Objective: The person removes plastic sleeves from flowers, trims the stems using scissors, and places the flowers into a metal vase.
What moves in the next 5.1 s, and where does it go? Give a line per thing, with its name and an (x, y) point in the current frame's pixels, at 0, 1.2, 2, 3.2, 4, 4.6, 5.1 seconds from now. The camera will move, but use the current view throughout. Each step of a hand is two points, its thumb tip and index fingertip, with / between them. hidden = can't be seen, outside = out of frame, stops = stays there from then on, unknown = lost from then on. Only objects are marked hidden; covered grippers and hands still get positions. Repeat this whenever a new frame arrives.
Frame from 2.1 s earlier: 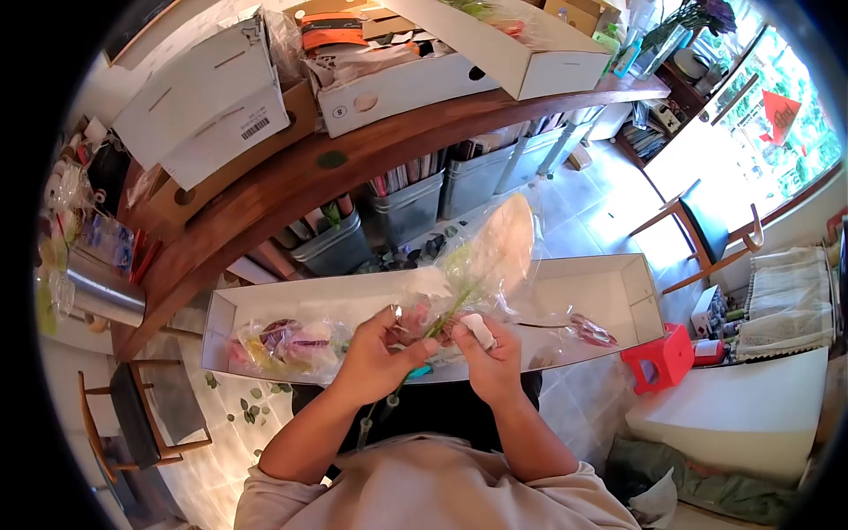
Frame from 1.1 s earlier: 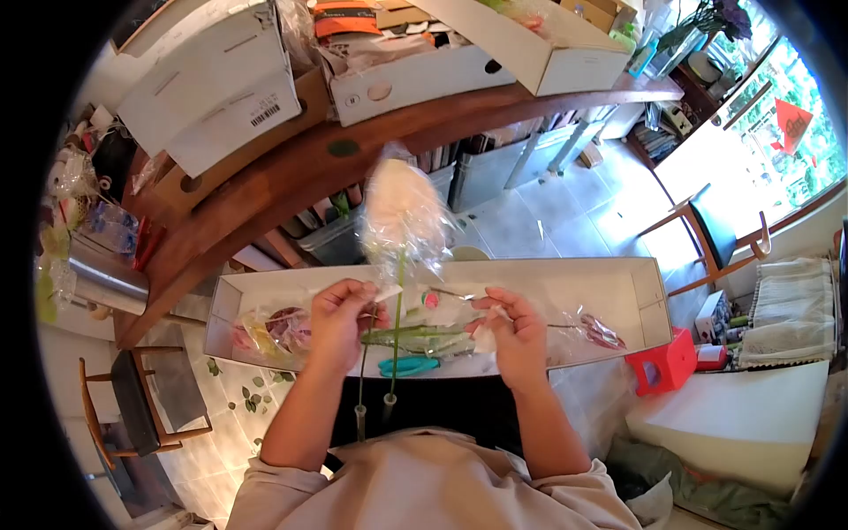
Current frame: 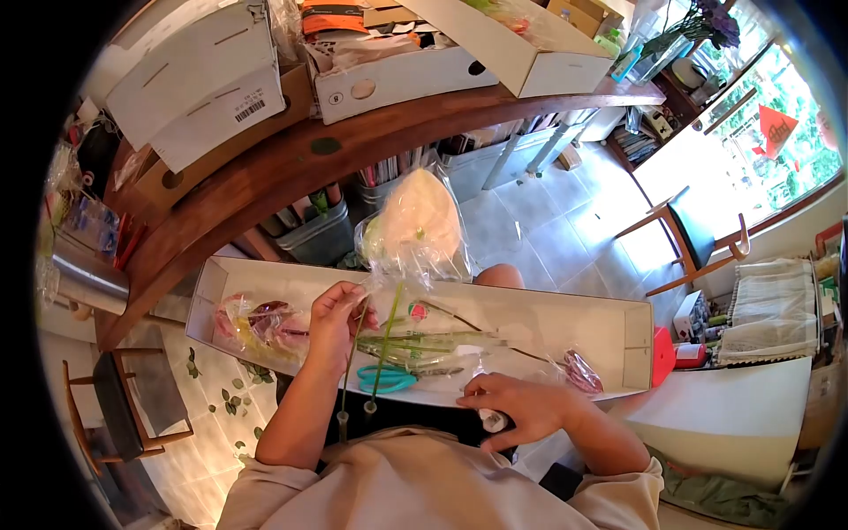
pale peach anthurium flower: (415, 236) (467, 246) (496, 257) (591, 354) (758, 343) (764, 339) (767, 328)
green anthurium flower: (375, 246) (399, 246) (459, 300) (487, 187) (555, 321) stops
long white cardboard flower box: (424, 331) (251, 383) stops
clear stem water tube: (370, 411) (391, 404) (400, 404) (414, 402) (440, 407) hidden hidden
left hand: (356, 290)/(361, 296) (373, 308)/(372, 302) (383, 339)/(383, 322) (380, 297)/(391, 280) (438, 421)/(433, 410) unknown
right hand: (485, 433)/(459, 404) (430, 289)/(423, 291) (405, 335)/(409, 310) (496, 375)/(469, 362) (708, 347)/(689, 345) (727, 355)/(714, 353) (608, 365)/(578, 332)

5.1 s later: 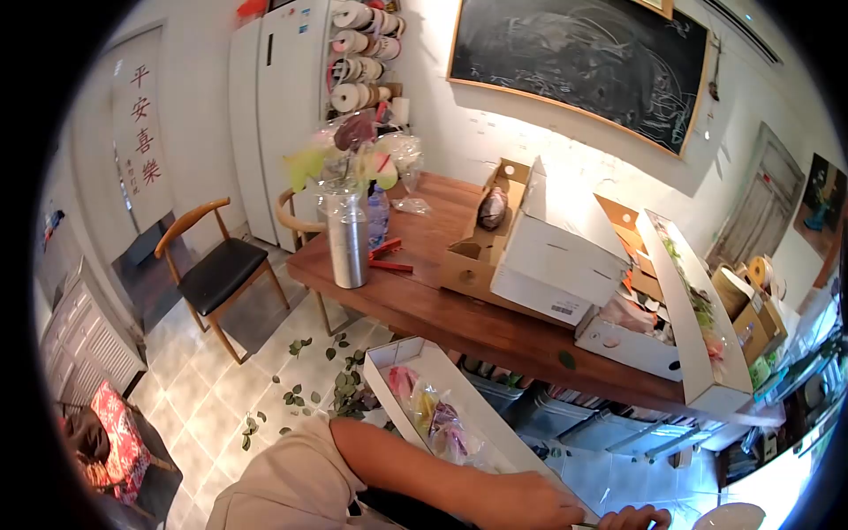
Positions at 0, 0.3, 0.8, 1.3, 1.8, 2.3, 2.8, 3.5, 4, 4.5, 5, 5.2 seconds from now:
pale peach anthurium flower: (722, 519) (656, 307) (277, 3) (321, 90) (316, 127) (316, 139) (329, 146) (414, 186) stops
green anthurium flower: outside outside outside outside outside outside outside outside outside outside (661, 528) outside
left hand: outside/(559, 525) (493, 416)/(496, 400) (293, 88)/(298, 91) (333, 129)/(336, 134) (327, 165)/(319, 153) (324, 175)/(320, 172) (328, 176)/(322, 174) (462, 448)/(475, 441) (519, 490)/(527, 484) (539, 486)/(540, 483) (540, 491)/(545, 488) (533, 505)/(539, 503)
right hand: (660, 529)/(659, 511) (557, 498)/(589, 462) (538, 502)/(546, 481) (558, 517)/(562, 497) (555, 518)/(559, 499) (553, 516)/(556, 499) (554, 517)/(557, 501) outside outside outside (596, 525)/(593, 508) (604, 524)/(593, 511)

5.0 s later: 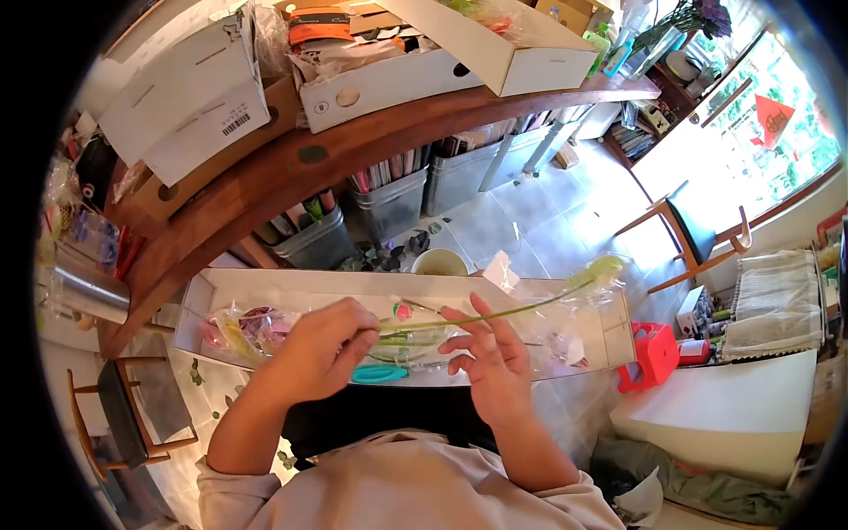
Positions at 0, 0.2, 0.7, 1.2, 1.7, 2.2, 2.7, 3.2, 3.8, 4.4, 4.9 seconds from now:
green anthurium flower: (590, 280) (617, 310) (735, 317) hidden hidden (299, 139) hidden (794, 277) (766, 250) (645, 234) (574, 270)
clear stem water tube: hidden (381, 346) (259, 315) hidden hidden hidden hidden hidden hidden hidden hidden
left hand: (370, 339)/(371, 333) (383, 359)/(386, 353) (262, 312)/(271, 294) unknown
right hand: (488, 326)/(469, 300) (488, 329)/(458, 317) (637, 316)/(608, 302) (533, 338)/(488, 323) (408, 387)/(369, 385) (497, 327)/(477, 330) (425, 319)/(439, 283) (471, 270)/(458, 269) (493, 267)/(468, 284) (521, 272)/(495, 276) (483, 299)/(461, 297)

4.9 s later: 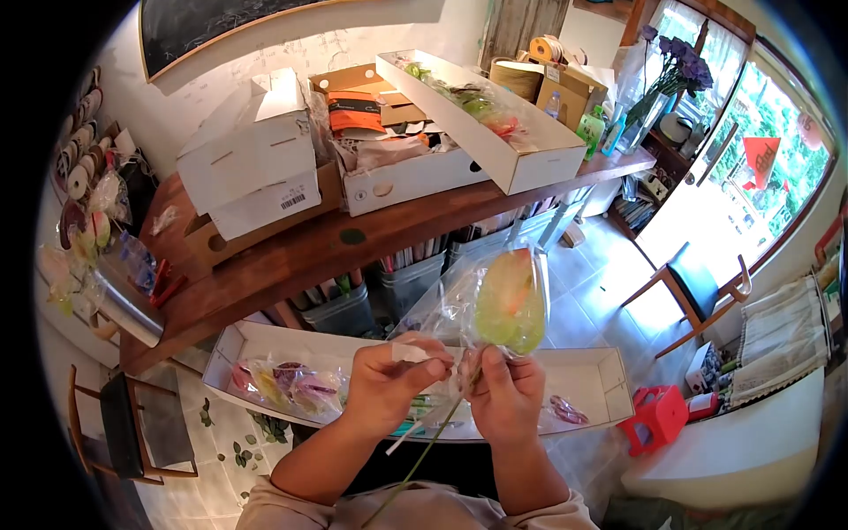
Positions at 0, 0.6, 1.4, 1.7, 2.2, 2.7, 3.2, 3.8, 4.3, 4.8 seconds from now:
green anthurium flower: (509, 307) (542, 313) (554, 328) (511, 296) (486, 299) (463, 306) (449, 304) (487, 326) (486, 329) (507, 350)
left hand: (436, 370)/(445, 359) (437, 418)/(437, 405) (444, 437)/(448, 430) (418, 394)/(419, 382) (404, 368)/(403, 358) (405, 367)/(403, 367) (402, 376)/(403, 369) (419, 421)/(416, 405) (420, 430)/(402, 404) (412, 396)/(404, 369)
right hand: (491, 352)/(476, 351) (520, 352)/(490, 364) (528, 365)/(502, 381) (499, 367)/(464, 344) (450, 394)/(451, 388) (459, 408)/(461, 405) (460, 410)/(457, 394) (448, 398)/(438, 390) (448, 414)/(442, 409) (450, 419)/(448, 405)

